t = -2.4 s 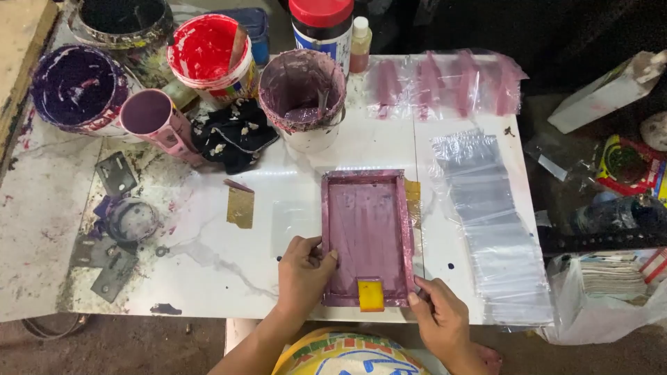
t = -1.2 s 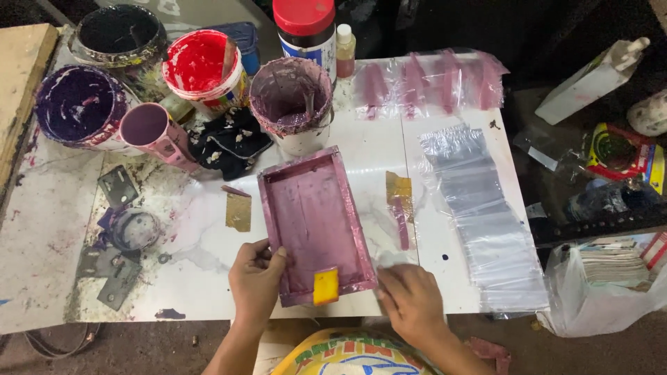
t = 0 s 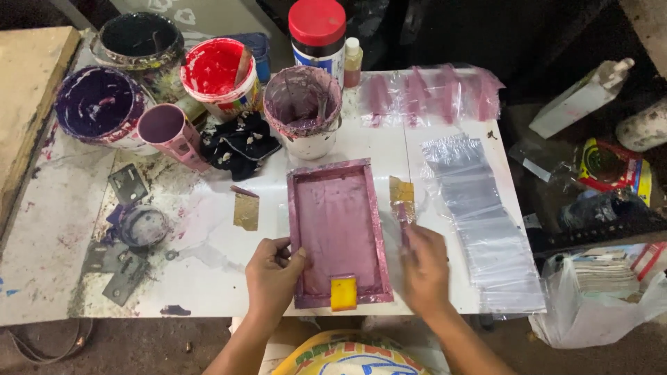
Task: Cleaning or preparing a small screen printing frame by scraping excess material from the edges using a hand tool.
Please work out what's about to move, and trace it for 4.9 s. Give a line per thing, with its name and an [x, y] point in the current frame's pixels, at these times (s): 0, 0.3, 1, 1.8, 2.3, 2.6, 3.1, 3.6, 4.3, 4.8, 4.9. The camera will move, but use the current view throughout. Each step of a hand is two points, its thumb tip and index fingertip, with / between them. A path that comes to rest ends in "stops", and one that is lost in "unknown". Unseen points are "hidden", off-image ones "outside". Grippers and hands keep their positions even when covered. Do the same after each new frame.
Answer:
small pink screen printing frame: [338, 233] [341, 235] [359, 239] [364, 234] stops
left hand: [302, 251]/[294, 244] [307, 253]/[298, 245] [326, 253]/[319, 245] [333, 246]/[322, 237] stops
right hand: [404, 248]/[406, 228] [415, 246]/[415, 224] [436, 266]/[435, 249] [437, 278]/[435, 256] [437, 275]/[438, 256] [429, 281]/[430, 261] [428, 316]/[433, 300] [439, 307]/[436, 289] [408, 293]/[410, 269] stops

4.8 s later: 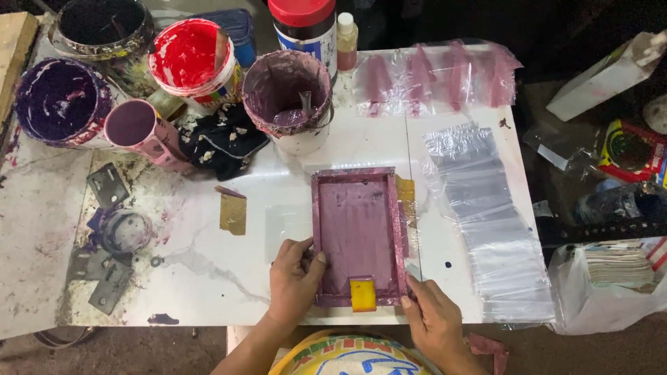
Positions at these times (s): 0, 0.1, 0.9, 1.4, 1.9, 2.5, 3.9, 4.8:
small pink screen printing frame: [359, 236] [357, 236] [357, 231] [354, 230] [359, 228] [357, 230] [354, 231] [343, 245]

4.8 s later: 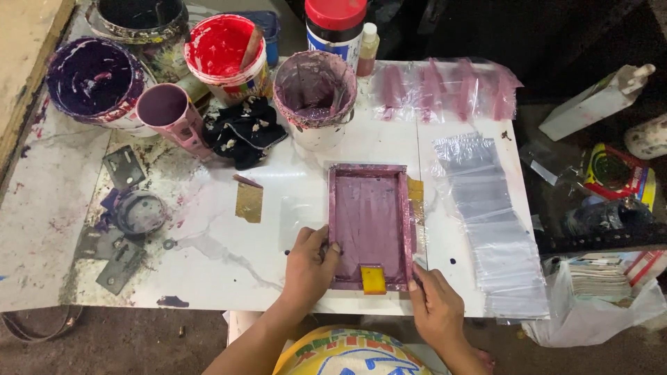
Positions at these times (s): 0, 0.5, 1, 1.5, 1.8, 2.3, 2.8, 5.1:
small pink screen printing frame: [370, 227] [370, 226] [370, 224] [368, 227] [368, 229] [369, 230] [360, 242] [360, 242]
left hand: [335, 245]/[331, 227] [335, 246]/[330, 226] [336, 244]/[330, 225] [337, 241]/[328, 217] [332, 244]/[329, 217] [338, 233]/[332, 224] outside/[396, 354] unknown
right hand: [412, 284]/[414, 266] [412, 285]/[414, 265] [411, 284]/[415, 264] [412, 279]/[410, 254] [410, 274]/[409, 252] [404, 270]/[409, 254] [454, 263]/[445, 245] [452, 271]/[447, 246]

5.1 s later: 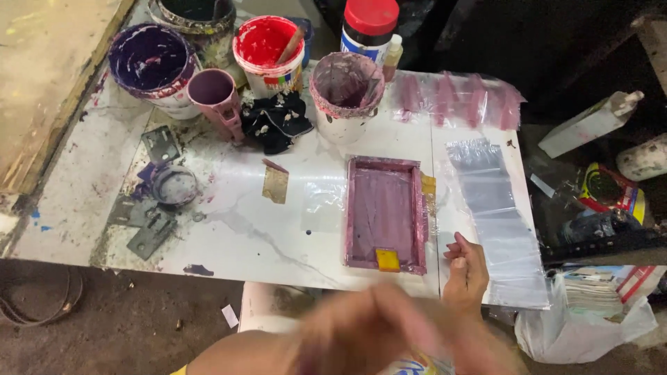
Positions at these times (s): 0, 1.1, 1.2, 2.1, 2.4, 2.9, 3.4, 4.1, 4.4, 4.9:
small yellow squeegee: [387, 259] [382, 251] [384, 248] [385, 236] [375, 235] [382, 255] [394, 213] [387, 183] [386, 185] [387, 189]
right hand: [462, 258]/[457, 237] [387, 255]/[386, 253] [389, 251]/[389, 250] [390, 236]/[391, 233] [386, 237]/[383, 236] [391, 256]/[395, 261] [401, 216]/[395, 219] [388, 182]/[387, 181] stops

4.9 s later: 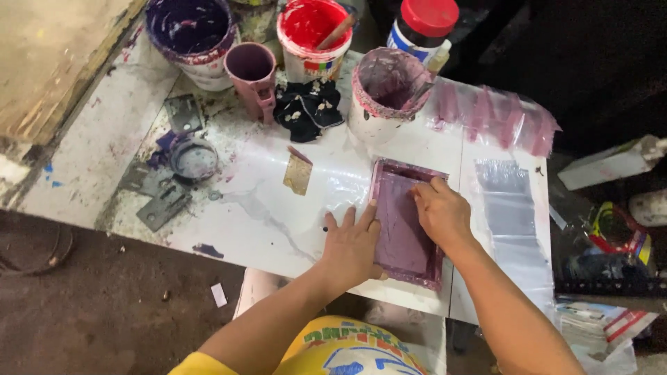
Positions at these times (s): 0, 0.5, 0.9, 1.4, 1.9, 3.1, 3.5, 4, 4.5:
small yellow squeegee: [416, 193] [404, 175] [395, 170] [390, 231] [421, 193] [389, 175] [392, 261] [403, 202] [424, 231]
left hand: [381, 269]/[377, 221] [380, 269]/[376, 221] [378, 270]/[375, 222] [378, 270]/[376, 221] [380, 269]/[378, 220] [380, 270]/[376, 219] [383, 274]/[378, 207] stops
right hand: [417, 190]/[416, 186] [409, 179]/[409, 174] [398, 174]/[399, 171] [398, 236]/[398, 238] [425, 196]/[427, 192] [390, 180]/[390, 177] [406, 263]/[403, 266] [405, 204]/[406, 203] [428, 237]/[427, 233]

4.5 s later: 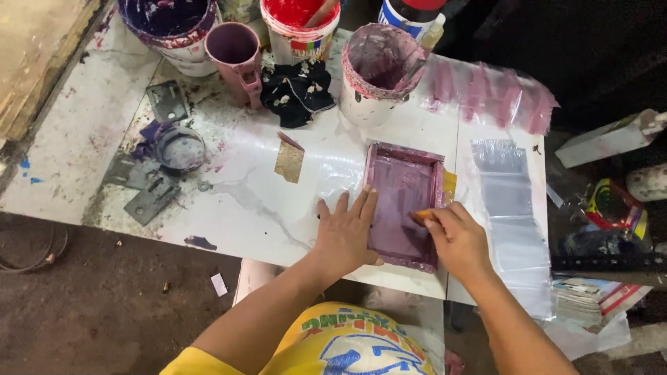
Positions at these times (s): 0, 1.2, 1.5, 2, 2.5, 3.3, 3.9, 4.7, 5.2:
small yellow squeegee: [421, 217] [413, 164] [408, 170] [398, 236] [408, 160] [409, 212] [409, 212] [401, 160] [393, 238]
right hand: [424, 222]/[424, 218] [418, 170]/[418, 165] [414, 171]/[410, 175] [414, 243]/[404, 237] [415, 163]/[404, 163] [415, 212]/[409, 205] [410, 216]/[411, 214] [407, 162]/[406, 159] [409, 250]/[396, 236]

